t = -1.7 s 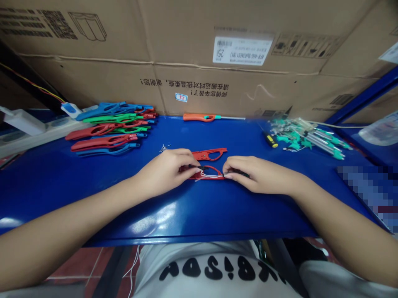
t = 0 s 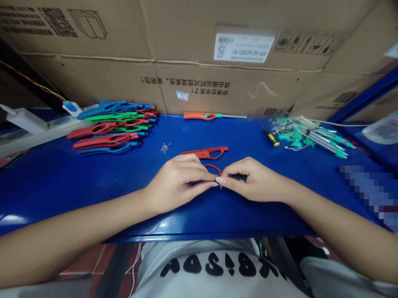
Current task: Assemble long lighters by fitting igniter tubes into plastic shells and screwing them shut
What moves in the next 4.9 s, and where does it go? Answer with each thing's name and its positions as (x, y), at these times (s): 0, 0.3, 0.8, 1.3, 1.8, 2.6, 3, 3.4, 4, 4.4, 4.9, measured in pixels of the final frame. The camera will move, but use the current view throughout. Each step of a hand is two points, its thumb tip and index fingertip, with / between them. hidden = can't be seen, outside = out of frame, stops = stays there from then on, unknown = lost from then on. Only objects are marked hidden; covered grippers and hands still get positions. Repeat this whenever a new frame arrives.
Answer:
metal igniter tube with green collar and wires: (221, 180) (223, 174) (228, 167) (228, 171) (230, 175) (230, 175) (230, 173) (229, 173) (221, 175) stops
left hand: (216, 184)/(221, 183) (219, 185)/(220, 158) (203, 166)/(208, 165) (198, 168)/(203, 168) (201, 170)/(205, 170) (198, 168)/(202, 168) (199, 169)/(202, 170) (200, 169)/(203, 170) (203, 170)/(205, 171) (201, 168)/(203, 169) (200, 170)/(205, 173)
right hand: (218, 184)/(229, 191) (220, 177)/(245, 182) (229, 168)/(243, 173) (230, 171)/(231, 174) (233, 176)/(233, 177) (233, 176)/(235, 176) (232, 172)/(235, 174) (231, 172)/(237, 180) (223, 178)/(220, 175) (222, 172)/(224, 174) (222, 174)/(223, 175)

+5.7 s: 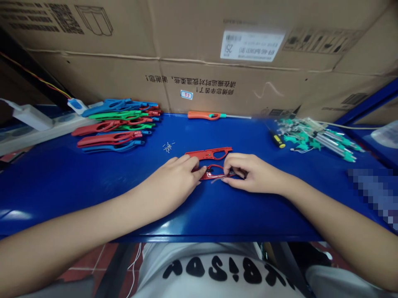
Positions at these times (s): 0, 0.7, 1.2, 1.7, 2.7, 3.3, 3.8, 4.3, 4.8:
red lighter shell half with trigger loop: (209, 174) (211, 174) (212, 174) (214, 172) (216, 172) stops
metal igniter tube with green collar and wires: (230, 174) (230, 175) (230, 174) (233, 173) (240, 172) (255, 172) stops
green plastic trigger: hidden hidden hidden hidden hidden hidden hidden (301, 127) (252, 148)
left hand: (200, 179)/(206, 173) (207, 182)/(214, 182) (203, 186)/(211, 179) (203, 186)/(212, 178) stops
right hand: (225, 179)/(228, 178) (227, 181)/(224, 178) (226, 180)/(219, 174) (225, 179)/(213, 173) (230, 171)/(221, 166) (301, 142)/(291, 136) (298, 142)/(292, 136) (296, 135)/(298, 133) (253, 150)/(259, 154)

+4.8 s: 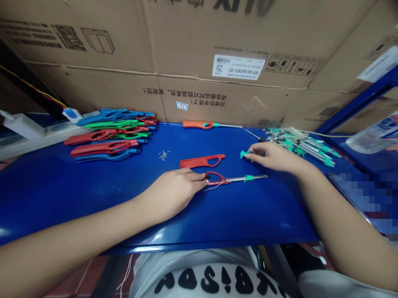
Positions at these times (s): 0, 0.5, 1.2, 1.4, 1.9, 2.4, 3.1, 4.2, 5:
red lighter shell half with trigger loop: (211, 178) (211, 177) (208, 178) (208, 179) (207, 180) (207, 180) (201, 181) (206, 183) (208, 182)
green plastic trigger: (243, 155) (244, 157) (212, 177) (216, 174) (212, 177) (213, 178) (209, 177) (213, 181) (212, 180)
left hand: (199, 187)/(208, 185) (199, 187)/(209, 185) (198, 187)/(208, 186) (199, 187)/(209, 186) (200, 187)/(210, 185) (200, 187)/(211, 184) (200, 185)/(207, 179) (202, 186)/(215, 177) (201, 188)/(211, 178)
right hand: (244, 157)/(249, 160) (246, 159)/(251, 162) (222, 178)/(222, 180) (228, 175)/(225, 177) (223, 179)/(222, 179) (223, 181)/(223, 181) (218, 180)/(218, 183) (223, 183)/(220, 184) (222, 181)/(219, 181)

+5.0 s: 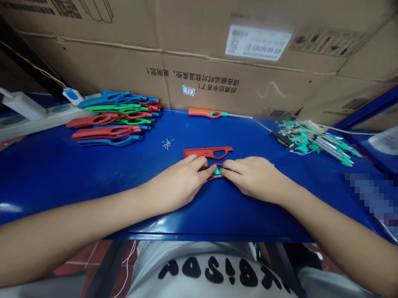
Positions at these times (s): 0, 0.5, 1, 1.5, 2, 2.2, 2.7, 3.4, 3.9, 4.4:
left hand: (206, 180)/(217, 170) (208, 180)/(217, 169) (206, 181)/(218, 173) (206, 180)/(222, 169) (205, 179)/(224, 165) (206, 180)/(225, 166) (209, 180)/(222, 166) (210, 172)/(218, 167) (210, 172)/(220, 171) (210, 188)/(220, 173)
right hand: (228, 174)/(225, 174) (229, 173)/(224, 173) (227, 175)/(221, 172) (231, 183)/(230, 182) (228, 178)/(233, 176) (227, 177)/(233, 176) (224, 176)/(233, 174) (223, 177)/(228, 176) (221, 177)/(227, 176) (235, 173)/(234, 174)

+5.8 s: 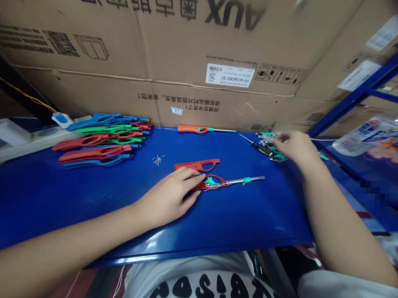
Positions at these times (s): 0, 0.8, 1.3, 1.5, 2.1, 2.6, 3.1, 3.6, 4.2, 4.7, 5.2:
red lighter shell half with trigger loop: (205, 184) (194, 186) (205, 184) stops
clear gas tank with white valve: (277, 139) (192, 171) (198, 174) (198, 175) (198, 177) (197, 181) stops
left hand: (200, 191)/(209, 179) (198, 164)/(199, 174) (201, 172)/(199, 185) (200, 173)/(196, 187) (201, 177)/(202, 179) (204, 181)/(206, 182) (205, 180)/(207, 182) (205, 182)/(207, 182) stops
right hand: (271, 140)/(274, 143) (214, 193)/(212, 194) (211, 183)/(213, 186) (212, 180)/(213, 179) (212, 174)/(214, 179) (212, 180)/(211, 184) (212, 179)/(214, 185) (212, 179)/(213, 185) (211, 180)/(211, 186) (212, 178)/(212, 180) (210, 180)/(210, 183)

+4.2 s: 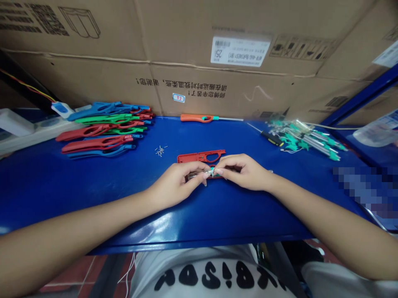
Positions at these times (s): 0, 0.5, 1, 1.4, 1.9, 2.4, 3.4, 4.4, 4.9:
left hand: (209, 175)/(212, 176) (210, 174)/(212, 174) (211, 176)/(213, 175) (210, 175)/(212, 170) (210, 175)/(213, 175) (211, 178)/(213, 171) (211, 173)/(214, 172) (211, 172)/(213, 173) (202, 174)/(206, 168)
right hand: (215, 172)/(216, 178) (217, 170)/(217, 172) (214, 172)/(214, 175) (216, 168)/(217, 171) (214, 171)/(214, 175) (215, 168)/(217, 172) (214, 168)/(215, 172) (213, 165)/(215, 172) (217, 158)/(216, 165)

